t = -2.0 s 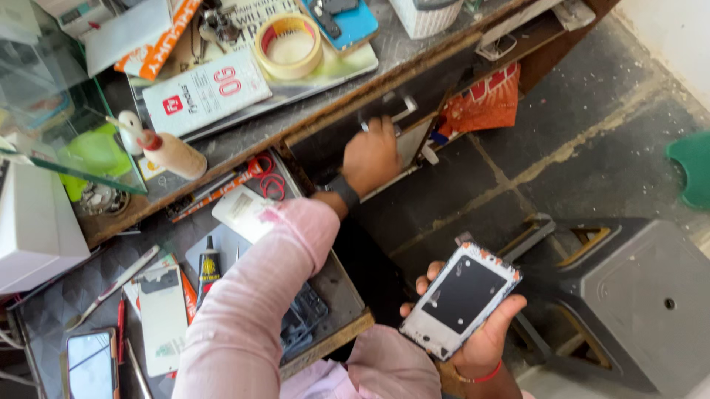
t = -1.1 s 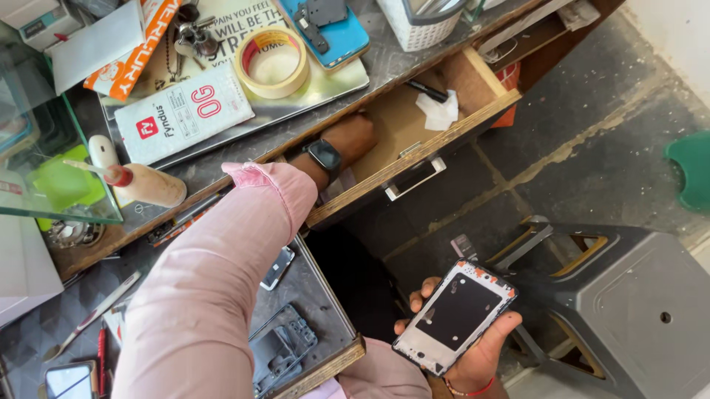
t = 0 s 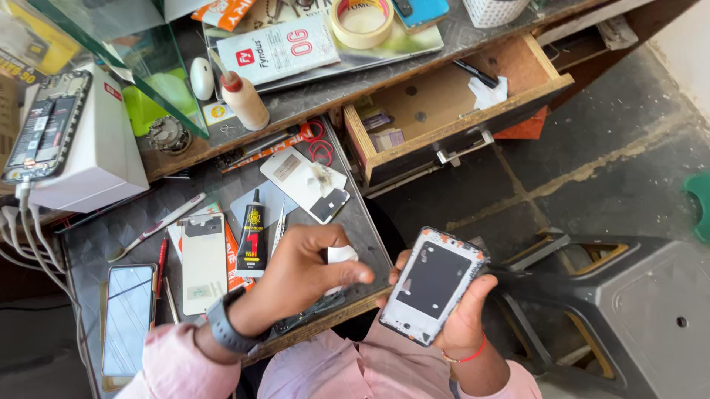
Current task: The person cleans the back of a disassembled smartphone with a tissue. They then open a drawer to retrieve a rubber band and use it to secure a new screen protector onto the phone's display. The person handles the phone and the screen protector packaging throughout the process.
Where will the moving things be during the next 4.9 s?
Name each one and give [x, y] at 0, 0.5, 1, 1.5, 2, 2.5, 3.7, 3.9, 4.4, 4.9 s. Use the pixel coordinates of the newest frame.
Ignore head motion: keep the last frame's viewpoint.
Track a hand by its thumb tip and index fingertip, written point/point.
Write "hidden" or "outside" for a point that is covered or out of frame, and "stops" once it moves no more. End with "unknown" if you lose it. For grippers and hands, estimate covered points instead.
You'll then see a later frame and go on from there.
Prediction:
disassembled smartphone body: [432, 286] [414, 294] [409, 305] [410, 308] [410, 307] [412, 308] [407, 311] [407, 311] [408, 310] [436, 304]
small white tissue: [341, 257] [392, 307] [403, 291] [407, 296] [408, 290] [409, 289] [396, 279] [396, 279] [399, 282] [382, 204]
left hand: [370, 274]/[352, 272] [381, 316]/[395, 282] [394, 302]/[398, 276] [398, 300]/[404, 273] [395, 298]/[401, 272] [395, 305]/[404, 270] [394, 304]/[399, 272] [394, 304]/[399, 272] [395, 307]/[401, 273] [362, 214]/[384, 184]
right hand: [499, 279]/[418, 243] [467, 298]/[388, 266] [460, 320]/[398, 272] [458, 324]/[397, 279] [461, 320]/[398, 278] [460, 322]/[398, 278] [459, 330]/[399, 284] [458, 327]/[402, 281] [461, 322]/[398, 280] [504, 291]/[420, 257]

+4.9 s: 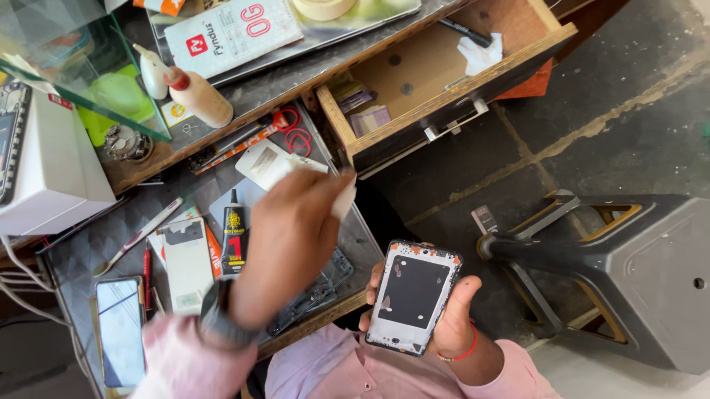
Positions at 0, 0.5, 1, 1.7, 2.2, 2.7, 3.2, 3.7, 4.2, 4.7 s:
disassembled smartphone body: [413, 298] [433, 287] [430, 276] [399, 266] [303, 278] [302, 277] [285, 296] [293, 288] [284, 323] [292, 321]
wooden drawer with metal handle: [444, 81] [432, 82] [414, 58] [317, 110] stops
small white tissue: [344, 201] [385, 94] hidden hidden hidden hidden hidden hidden hidden hidden
replacement phone screen with printed film: [177, 280] [177, 280] [177, 280] [177, 280] [177, 274] [184, 276] [219, 316] [220, 314] [220, 345] [181, 366]
left hand: [323, 214]/[342, 180] [392, 147]/[402, 107] [378, 111]/[391, 77] [196, 193]/[186, 178] [204, 300]/[151, 286] [198, 295]/[152, 283] [209, 339]/[206, 306] [154, 337]/[172, 308] [276, 337]/[186, 309] [172, 382]/[160, 313]
right hand: [482, 277]/[393, 250] [501, 272]/[408, 248] [495, 263]/[418, 225] [441, 262]/[392, 211] [334, 241]/[277, 236] [334, 240]/[274, 238] [315, 255]/[253, 255] [333, 233]/[250, 242] [333, 258]/[229, 300] [348, 254]/[244, 294]

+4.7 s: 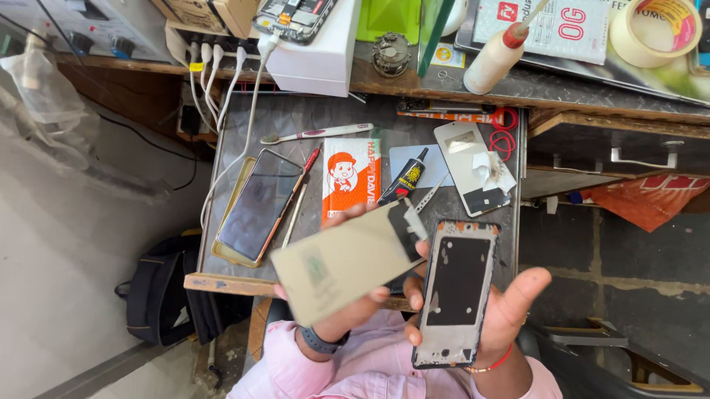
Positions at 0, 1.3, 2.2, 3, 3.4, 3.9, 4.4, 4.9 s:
disassembled smartphone body: [456, 294] [446, 291] [482, 264] [471, 267] [469, 266] [466, 266] [463, 268] [461, 268]
replacement phone screen with printed film: [349, 262] [345, 231] [409, 265] [415, 268] [418, 270] [420, 267] [421, 268] [433, 264]
left hand: [349, 271]/[342, 205] [348, 269]/[359, 205] [419, 315]/[412, 243] [424, 314]/[412, 238] [432, 317]/[414, 238] [438, 323]/[417, 241] [439, 318]/[417, 238] [449, 314]/[427, 234]
right hand: [552, 276]/[430, 242] [529, 314]/[414, 253] [544, 271]/[470, 220] [529, 279]/[458, 225] [528, 280]/[454, 225] [522, 280]/[449, 225] [515, 282]/[434, 232] [513, 285]/[428, 236]

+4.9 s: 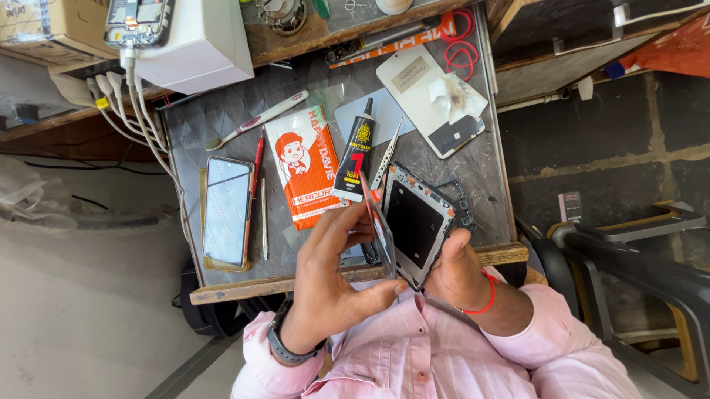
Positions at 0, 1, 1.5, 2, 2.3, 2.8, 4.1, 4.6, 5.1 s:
disassembled smartphone body: [415, 225] [411, 228] [410, 233] [410, 234] [412, 236] [406, 257] [387, 286] [383, 292] [386, 286]
replacement phone screen with printed film: [379, 231] [402, 233] [402, 237] [402, 239] [405, 239] [404, 258] [387, 290] stops
left hand: [405, 282]/[366, 198] [416, 285]/[369, 201] [414, 290]/[367, 204] [415, 293]/[368, 208] [418, 292]/[371, 209] [397, 268]/[353, 215] [352, 258]/[354, 240] [370, 274]/[378, 258] [375, 268]/[383, 245]
right hand: [467, 237]/[382, 194] [454, 265]/[386, 215] [452, 271]/[383, 206] [449, 275]/[387, 203] [450, 272]/[387, 204] [466, 245]/[376, 211] [443, 271]/[358, 258] [430, 276]/[365, 285] [420, 262]/[360, 265]

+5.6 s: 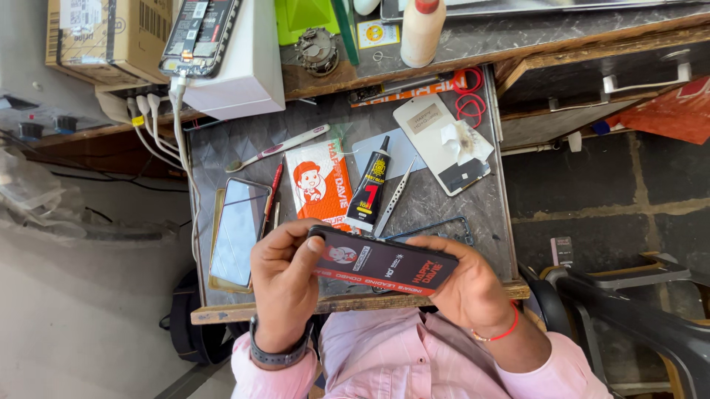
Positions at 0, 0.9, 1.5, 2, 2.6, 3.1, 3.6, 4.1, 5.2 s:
disassembled smartphone body: [383, 259] [385, 286] [390, 278] [394, 284] [401, 310] [404, 238] [346, 231] [384, 234] [419, 280]
replacement phone screen with printed film: [382, 263] [385, 290] [391, 280] [394, 284] hidden hidden hidden hidden hidden
left hand: [321, 241]/[326, 227] [353, 286]/[353, 265] [356, 280]/[359, 269] [359, 284]/[355, 281] [368, 310]/[375, 294] [366, 268]/[350, 226] [360, 255]/[346, 230] [338, 245]/[295, 224] [378, 265]/[375, 238]
right hand: [478, 277]/[410, 242] [413, 294]/[396, 251] [448, 294]/[421, 243] [433, 286]/[417, 268] [484, 253]/[433, 217] [417, 263]/[399, 233] [417, 277]/[398, 245] [431, 251]/[431, 226] [427, 258]/[424, 236]

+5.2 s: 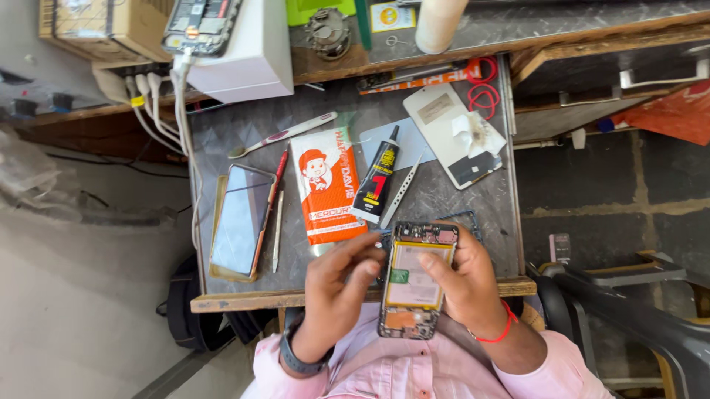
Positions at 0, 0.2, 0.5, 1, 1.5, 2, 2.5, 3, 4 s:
disassembled smartphone body: [417, 279] [414, 295] [416, 298] [414, 302] [411, 300] [415, 304] stops
left hand: [376, 265]/[374, 237] [373, 258]/[380, 243] [384, 272]/[387, 255] [383, 278]/[386, 266] [385, 281]/[388, 269] [383, 286]/[390, 268] [387, 283]/[391, 271] [387, 281]/[388, 268] [388, 285]/[396, 268]
right hand: [425, 257]/[422, 235] [417, 279]/[414, 249] [418, 290]/[420, 262] [413, 302]/[422, 271] [411, 304]/[422, 277] [416, 306]/[429, 276] [416, 306]/[429, 280] [415, 307]/[432, 280] [422, 310]/[435, 282]

